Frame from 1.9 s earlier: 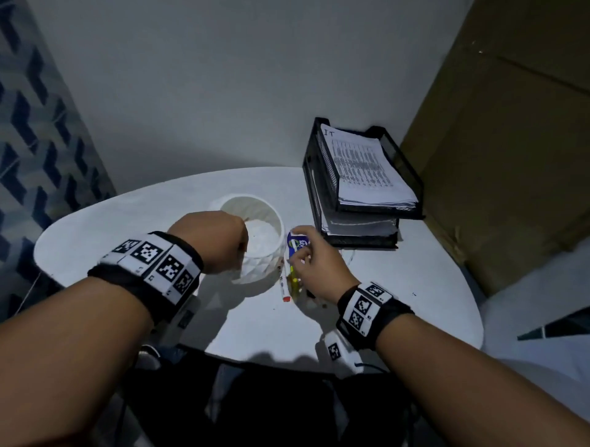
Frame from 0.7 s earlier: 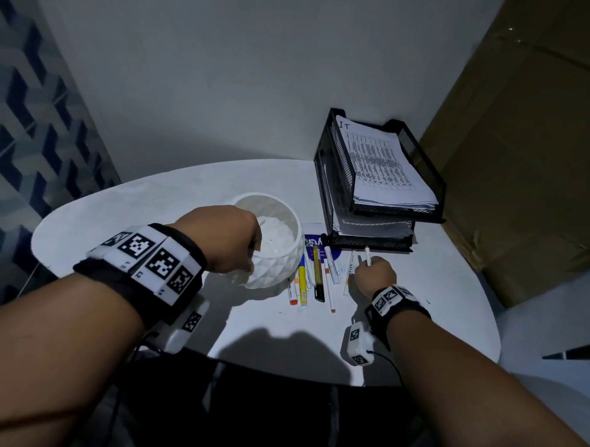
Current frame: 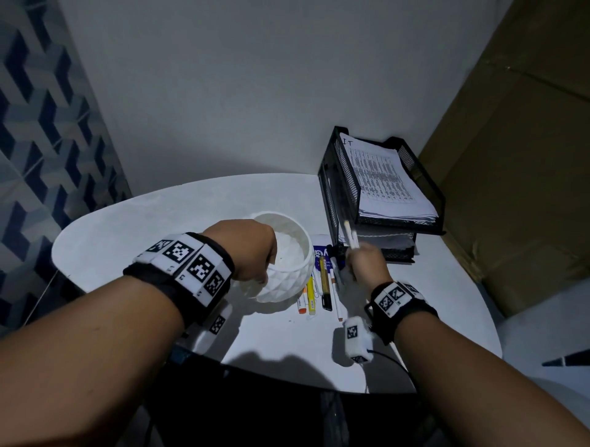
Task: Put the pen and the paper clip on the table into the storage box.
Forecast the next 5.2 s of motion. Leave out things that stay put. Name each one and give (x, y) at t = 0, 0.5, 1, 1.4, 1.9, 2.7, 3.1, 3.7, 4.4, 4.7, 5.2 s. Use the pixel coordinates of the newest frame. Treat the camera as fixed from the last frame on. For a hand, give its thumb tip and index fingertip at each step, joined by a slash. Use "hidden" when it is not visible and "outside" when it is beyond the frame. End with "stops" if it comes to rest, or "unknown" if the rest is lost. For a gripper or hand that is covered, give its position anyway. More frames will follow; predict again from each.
white faceted storage bowl: (281, 257) (283, 263) (285, 245) (279, 246) (273, 248) (279, 265) (275, 253) (271, 252) (271, 251) (283, 263) (267, 250)
pair of white pens: (352, 240) (295, 247) hidden hidden hidden hidden hidden hidden hidden hidden hidden
white marker with black cap: (336, 269) (336, 269) (336, 269) (340, 268) (336, 266) (305, 227) (271, 232) stops
gold marker with black end: (324, 284) (324, 284) (324, 284) (324, 284) (324, 284) (324, 284) (324, 284) (328, 263) (334, 246) (326, 206) (306, 220)
slim white pen: (316, 274) (316, 274) (316, 274) (316, 274) (316, 274) (316, 274) (316, 274) (316, 274) (323, 218) (327, 185) hidden
left hand: (267, 279)/(269, 264) (265, 283)/(266, 271) (266, 271)/(264, 261) (261, 271)/(260, 260) (255, 274)/(257, 260) (267, 280)/(263, 271) (255, 276)/(256, 268) (255, 272)/(254, 265) (257, 271)/(257, 262) (263, 279)/(260, 270) (245, 271)/(245, 262)
right hand: (353, 257)/(348, 258) (308, 220)/(305, 213) (339, 275)/(335, 269) (344, 284)/(347, 271) (334, 281)/(336, 278) (302, 218)/(305, 209) (336, 235)/(329, 237) (332, 278)/(333, 270) (325, 258)/(324, 260) (312, 206)/(315, 196) (325, 232)/(320, 232)

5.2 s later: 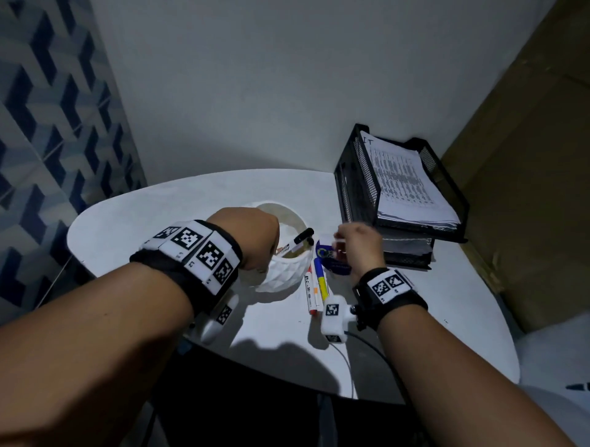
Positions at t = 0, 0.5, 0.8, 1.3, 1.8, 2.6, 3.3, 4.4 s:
white faceted storage bowl: (282, 248) (280, 243) (279, 241) (280, 243) (293, 245) (295, 247) (291, 253) (287, 248)
gold marker with black end: (331, 222) (306, 244) stops
yellow pen with blue cap: (322, 280) (324, 275) (330, 257) (343, 257) (341, 218) (299, 235) stops
white marker with orange-red cap: (311, 290) (311, 290) (311, 290) (311, 290) (311, 290) (311, 290) (311, 290) (358, 202)
white pen with orange markings: (317, 292) (317, 292) (317, 292) (331, 251) (341, 196) hidden hidden hidden
left hand: (258, 269)/(260, 259) (254, 265)/(256, 257) (254, 265)/(257, 255) (255, 263)/(257, 254) (272, 259)/(277, 257) (272, 264)/(271, 257) (268, 270)/(272, 263) (263, 267)/(266, 258)
right hand: (341, 233)/(337, 232) (326, 279)/(329, 272) (326, 265)/(328, 263) (335, 266)/(336, 272) (341, 192)/(343, 195) (334, 184)/(334, 181) (313, 226)/(314, 219) (359, 204)/(390, 177)

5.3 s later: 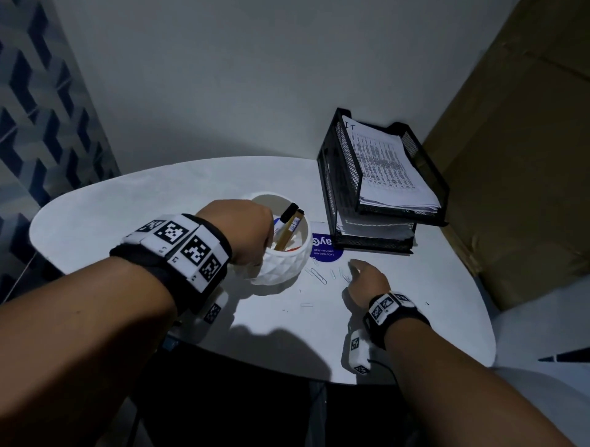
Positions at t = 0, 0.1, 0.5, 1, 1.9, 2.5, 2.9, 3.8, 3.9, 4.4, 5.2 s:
white faceted storage bowl: (279, 240) (278, 242) (275, 243) (272, 242) (260, 226) (265, 232) (263, 238) (265, 238) (266, 239) (268, 241) (276, 249)
left hand: (255, 266)/(256, 252) (253, 269)/(254, 255) (253, 269)/(252, 256) (248, 267)/(250, 257) (232, 252)/(237, 239) (240, 255)/(244, 243) (238, 260)/(240, 249) (245, 257)/(247, 246) (245, 257)/(248, 246) (244, 257)/(247, 249) (252, 264)/(258, 257)
right hand: (356, 286)/(353, 265) (353, 287)/(346, 272) (357, 288)/(349, 284) (355, 274)/(351, 278) (322, 239)/(310, 238) (324, 271)/(317, 274) (328, 283)/(321, 280) (327, 282)/(320, 275) (327, 279)/(320, 276) (326, 275)/(322, 279) (333, 248)/(332, 252)

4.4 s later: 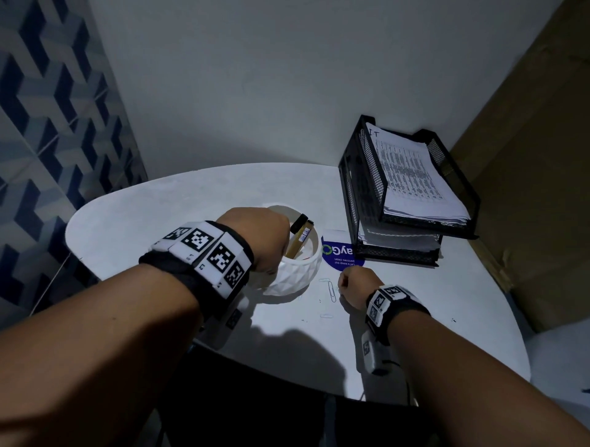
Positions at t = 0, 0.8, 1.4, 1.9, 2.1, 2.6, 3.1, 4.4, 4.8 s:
left hand: (267, 267)/(269, 258) (275, 273)/(280, 266) (267, 271)/(271, 261) (266, 267)/(270, 259) (267, 264)/(270, 257) (270, 264)/(272, 254) (271, 266)/(272, 257) (264, 269)/(266, 258) (256, 264)/(260, 254)
right hand: (347, 286)/(342, 290) (355, 259)/(354, 263) (325, 237)/(325, 232) (345, 267)/(349, 269) (332, 294)/(337, 284) (349, 269)/(346, 271) (325, 288)/(326, 293) (336, 320)/(326, 315) (324, 288)/(316, 294)

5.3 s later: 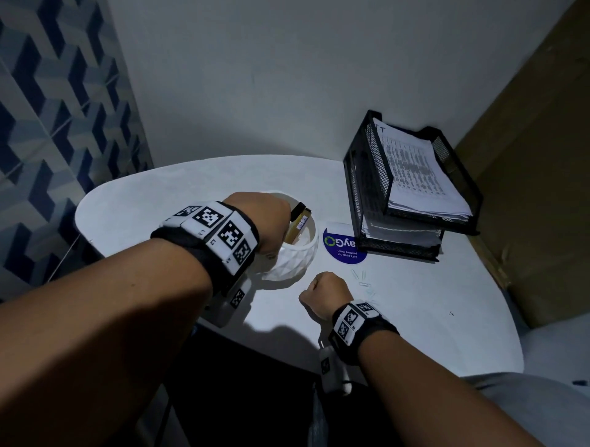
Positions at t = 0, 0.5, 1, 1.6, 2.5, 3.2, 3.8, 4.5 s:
white faceted storage bowl: (288, 238) (291, 244) (303, 251) (326, 253) (316, 251) (316, 249) (326, 252) (317, 247)
left hand: (266, 254)/(270, 244) (268, 256)/(271, 249) (291, 258)/(293, 244) (297, 271)/(303, 261) (291, 266)/(294, 260) (291, 266)/(294, 259) (306, 269)/(308, 259) (295, 264)/(298, 255)
right hand: (309, 300)/(311, 302) (311, 295)/(316, 298) (319, 217)/(309, 212) (385, 301)/(384, 296) (374, 301)/(376, 303) (374, 245)/(376, 250) (370, 284)/(370, 284) (372, 295)/(361, 288)

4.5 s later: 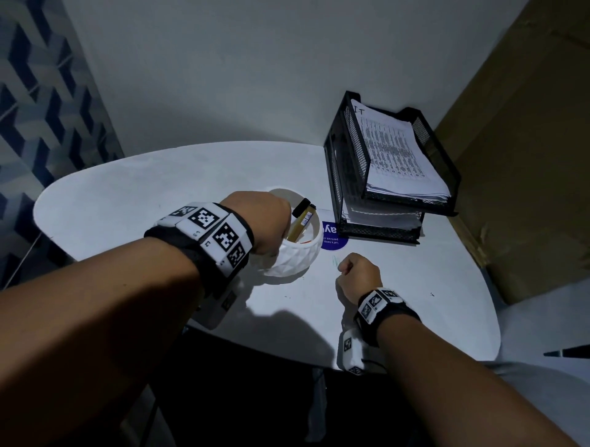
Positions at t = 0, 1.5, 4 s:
white faceted storage bowl: (291, 234) (290, 236) (330, 139)
left hand: (270, 253)/(272, 243) (270, 251)/(270, 244) (306, 196)/(305, 184)
right hand: (353, 280)/(341, 273) (334, 267)/(330, 265) (385, 293)/(372, 277)

